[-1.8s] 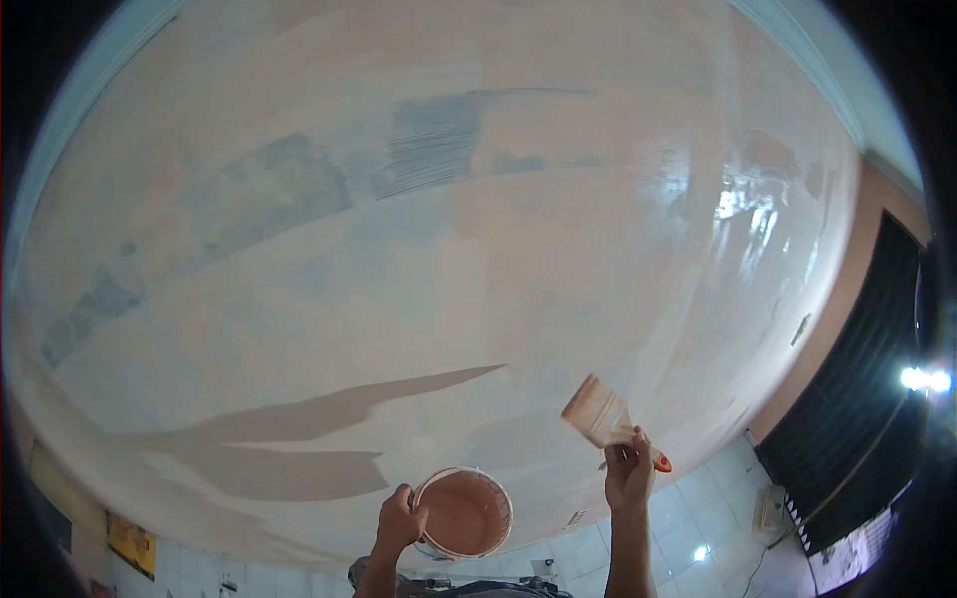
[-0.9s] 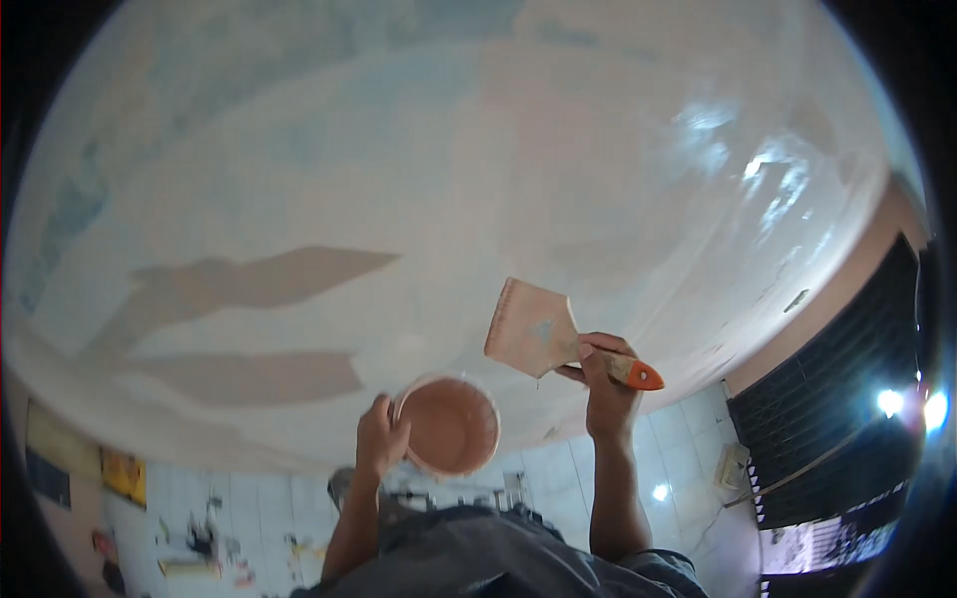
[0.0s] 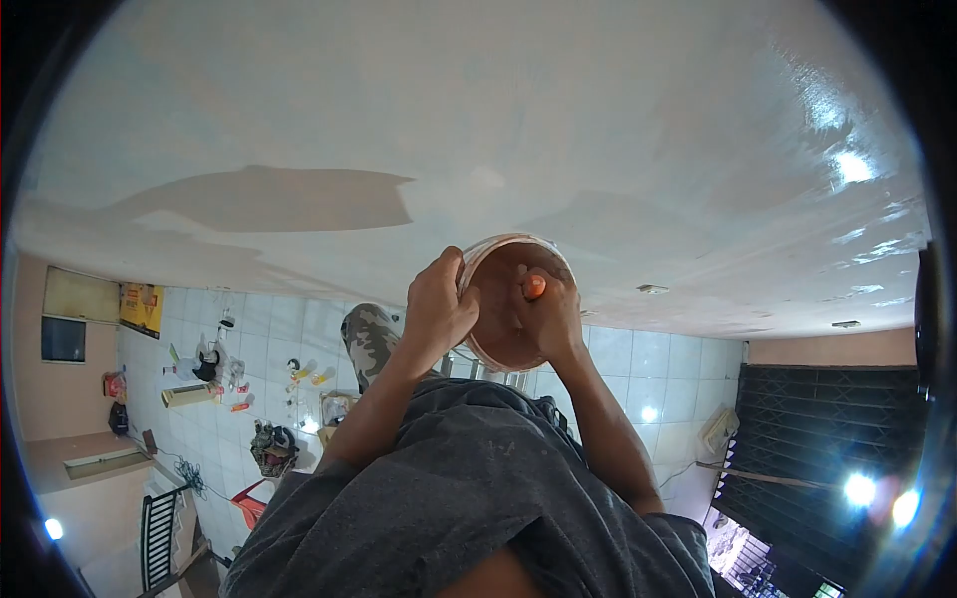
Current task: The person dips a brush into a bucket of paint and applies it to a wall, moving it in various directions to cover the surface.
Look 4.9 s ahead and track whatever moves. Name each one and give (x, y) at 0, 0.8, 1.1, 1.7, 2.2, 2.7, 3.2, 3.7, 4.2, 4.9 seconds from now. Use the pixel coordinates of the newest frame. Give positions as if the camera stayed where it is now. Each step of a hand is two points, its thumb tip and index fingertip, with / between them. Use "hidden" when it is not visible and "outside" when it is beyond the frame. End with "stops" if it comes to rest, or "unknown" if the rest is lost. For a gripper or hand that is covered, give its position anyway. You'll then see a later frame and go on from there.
wide paintbrush with orange-tipped handle: (525, 293) (576, 299) (599, 286) hidden hidden hidden hidden hidden hidden hidden
left hand: (466, 289)/(458, 275) (466, 281)/(456, 274) (453, 272)/(436, 269) (444, 267)/(432, 262) stops
right hand: (518, 284)/(522, 272) (600, 299)/(595, 290) (636, 296)/(628, 283) unknown

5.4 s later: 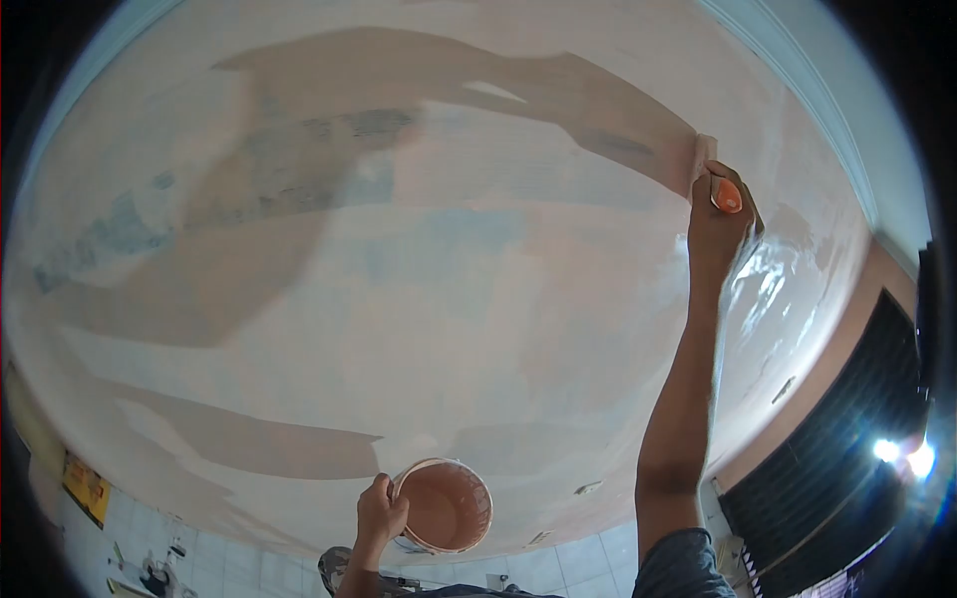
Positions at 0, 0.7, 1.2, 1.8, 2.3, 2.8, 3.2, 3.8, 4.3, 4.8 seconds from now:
wide paintbrush with orange-tipped handle: (710, 176) (429, 148) (705, 256) (702, 258) (740, 245) (580, 193) (753, 211) (514, 209) (741, 281) (548, 340)
right hand: (706, 177)/(709, 168) (422, 157)/(421, 144) (713, 261)/(714, 250) (691, 263)/(700, 254) (736, 247)/(741, 236) (590, 210)/(600, 194) (751, 204)/(754, 197) (521, 238)/(535, 210) (741, 281)/(744, 272) (549, 369)/(554, 351)

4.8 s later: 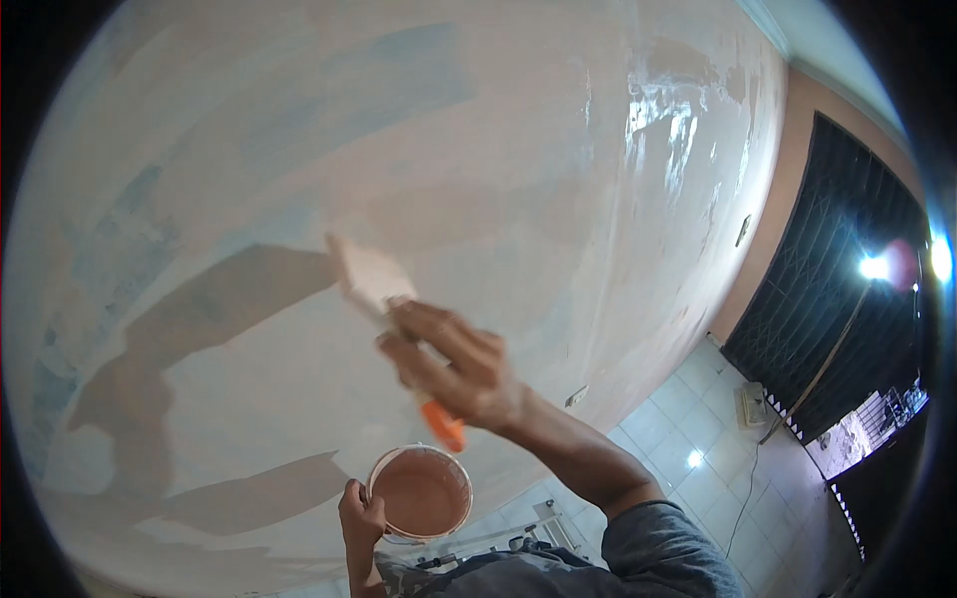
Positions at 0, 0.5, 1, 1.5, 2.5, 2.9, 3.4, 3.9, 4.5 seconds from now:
wide paintbrush with orange-tipped handle: (395, 315) (628, 163) (594, 285) (601, 183) (588, 315) (585, 298) (584, 365) (604, 287) (598, 212)
left hand: (373, 498)/(365, 501) (375, 495)/(366, 497) (377, 487)/(369, 487) (381, 481)/(373, 481) (380, 485)/(371, 484) (379, 482)/(369, 481) (374, 487)/(365, 485) (371, 482)/(361, 480) (376, 479)/(366, 478)
right hand: (416, 345)/(405, 327) (650, 177)/(645, 168) (601, 272)/(602, 274) (619, 188)/(616, 183) (602, 315)/(601, 310) (594, 295)/(596, 292) (592, 360)/(591, 357) (620, 292)/(617, 286) (610, 214)/(606, 207)

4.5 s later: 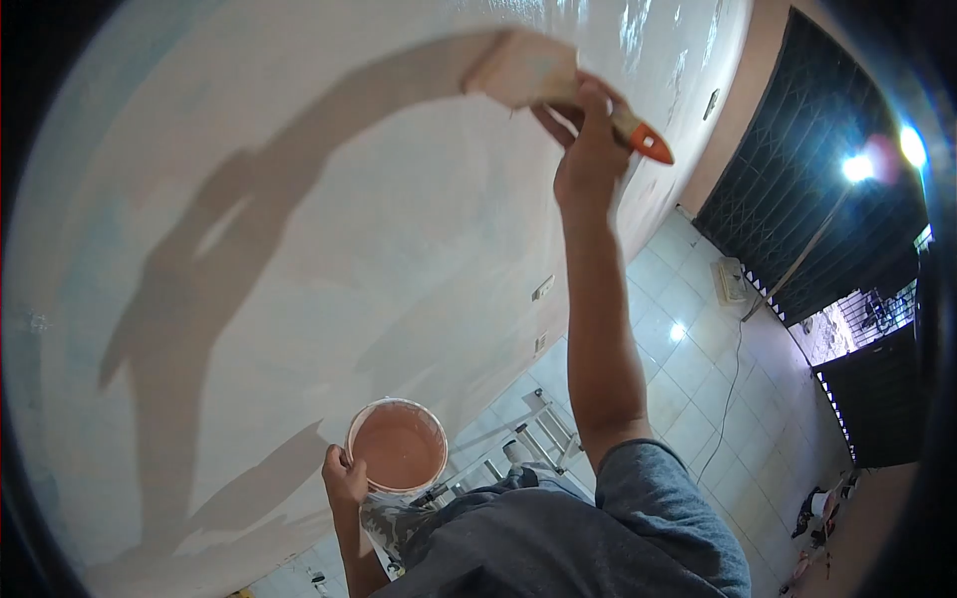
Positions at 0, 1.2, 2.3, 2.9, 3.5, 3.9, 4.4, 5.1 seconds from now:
white paint bucket: (396, 446) (396, 446) (382, 430) hidden hidden (391, 448) (393, 455) (389, 460)
wide paintbrush with orange-tipped handle: (568, 93) (529, 195) (562, 304) hidden hidden (550, 267) (563, 307) (541, 319)
left hand: (355, 462)/(346, 465) (359, 465)/(349, 467) (367, 453)/(359, 450) unknown
right hand: (587, 95)/(579, 85) (551, 210)/(548, 199) (578, 312)/(575, 301) unknown

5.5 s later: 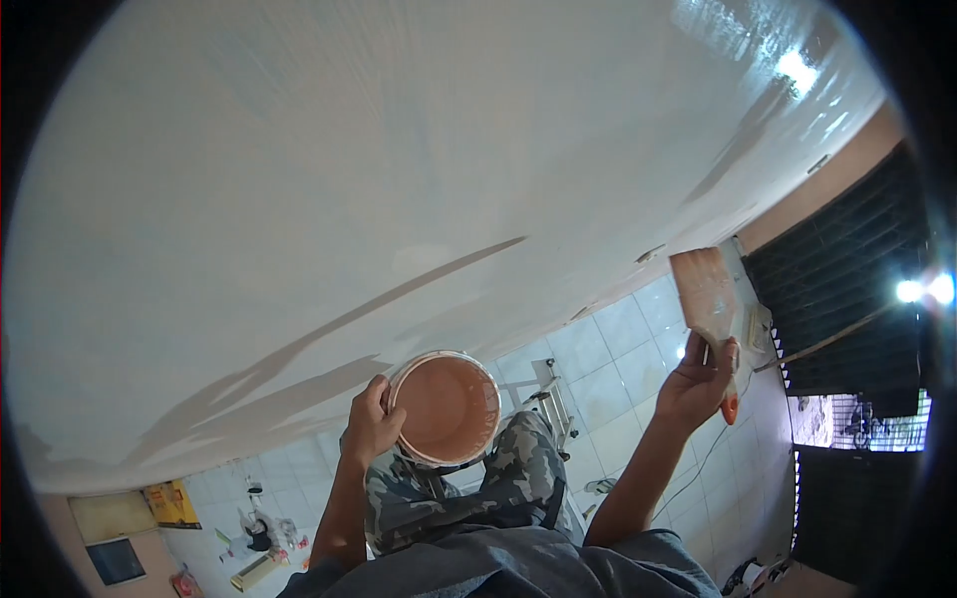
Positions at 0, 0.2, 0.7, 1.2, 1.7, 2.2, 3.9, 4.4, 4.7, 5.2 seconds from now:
white paint bucket: (443, 410) (449, 411) (449, 421) (443, 432) (400, 428) (346, 468) (325, 494) (336, 483) (363, 477) (399, 479)
wide paintbrush with orange-tipped handle: (715, 327) (677, 339) (594, 298) (644, 297) (454, 430) (348, 435) (338, 484) (335, 484) (359, 477) (390, 479)
left hand: (395, 407)/(384, 400) (400, 409)/(390, 404) (399, 423)/(388, 420) (404, 435)/(392, 419) (373, 430)/(362, 424) (340, 447)/(321, 444) (335, 488)/(304, 479) (338, 483)/(292, 469) (362, 480)/(326, 464) (395, 477)/(351, 456)
right hand: (732, 350)/(727, 336) (697, 364)/(696, 353) (613, 318)/(615, 300) (648, 319)/(651, 299) (472, 435)/(462, 426) (337, 443)/(330, 433) (616, 375)/(611, 369) (578, 394)/(573, 389) (584, 408)/(578, 402) (567, 423)/(562, 418)

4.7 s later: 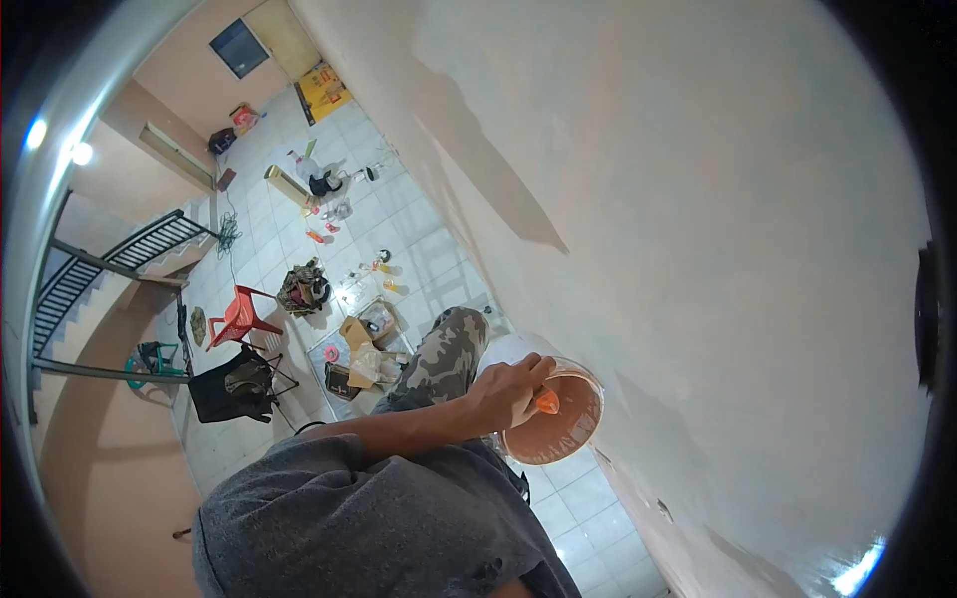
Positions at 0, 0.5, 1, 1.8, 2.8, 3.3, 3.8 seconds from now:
white paint bucket: (544, 402) (548, 426) (549, 438) (556, 466) (573, 489) stops
wide paintbrush with orange-tipped handle: (543, 399) (546, 420) (545, 433) (541, 447) (581, 456) (573, 453) (573, 447)
small blue lighter: hidden hidden hidden hidden (475, 556) (408, 568) hidden
left hand: (538, 400)/(546, 374) (545, 421)/(558, 393) (543, 431)/(562, 405) (544, 444)/(568, 425) (575, 461)/(596, 451) (571, 459)/(592, 449) (569, 454)/(589, 442)
right hand: (550, 494)/(553, 489) (539, 485)/(541, 480) (531, 468)/(532, 461) (557, 480)/(559, 474) (464, 566)/(471, 562) (416, 577)/(413, 572) (377, 570)/(372, 568)

